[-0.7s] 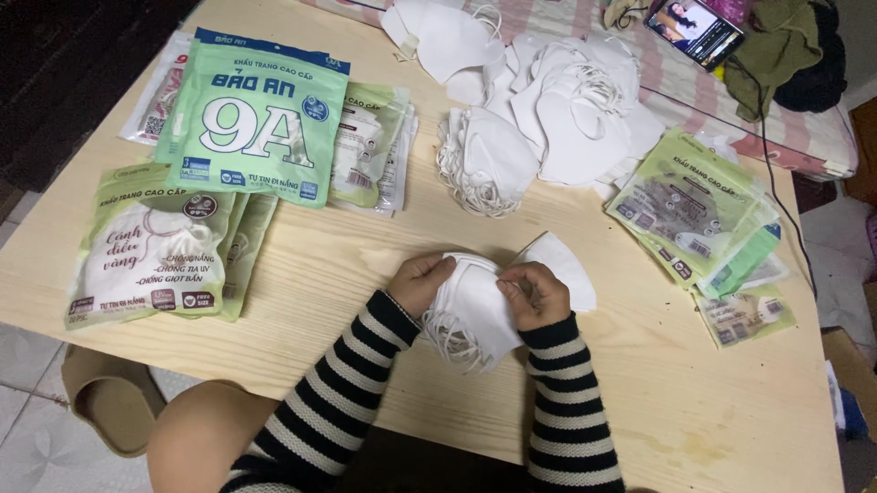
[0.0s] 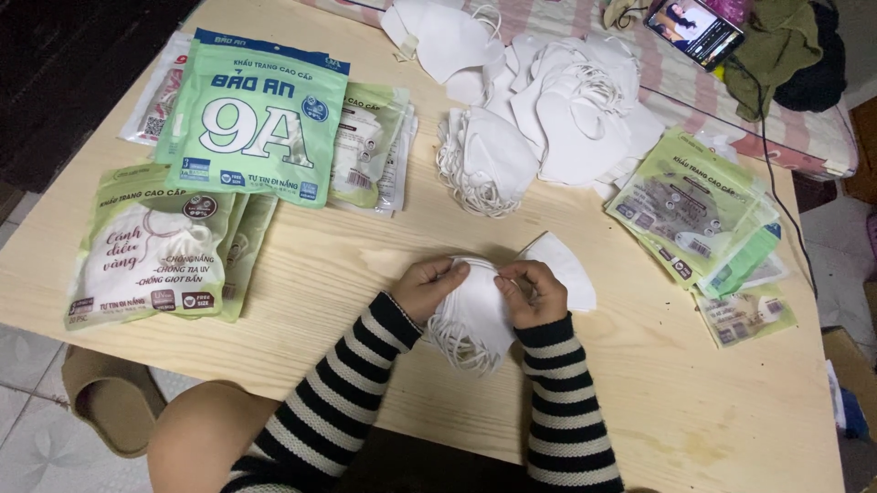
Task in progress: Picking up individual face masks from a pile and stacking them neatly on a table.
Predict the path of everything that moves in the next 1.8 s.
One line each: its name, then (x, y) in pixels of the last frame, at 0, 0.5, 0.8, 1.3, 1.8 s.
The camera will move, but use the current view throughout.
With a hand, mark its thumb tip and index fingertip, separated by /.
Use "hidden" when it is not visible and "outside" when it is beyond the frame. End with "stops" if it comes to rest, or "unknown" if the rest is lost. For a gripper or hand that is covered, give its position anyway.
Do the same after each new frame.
stack of white face masks: (470, 311) (463, 272) (466, 278) (467, 289) (459, 299)
single white face mask: (559, 266) (551, 270) (551, 272) (563, 279) (489, 294)
left hand: (473, 265)/(479, 274) (443, 246)/(446, 215) (441, 258)/(453, 239) (452, 275)/(462, 264) (463, 266)/(465, 265)
right hand: (499, 276)/(505, 270) (561, 276)/(587, 260) (561, 283)/(581, 270) (575, 272)/(589, 262) (521, 270)/(533, 260)

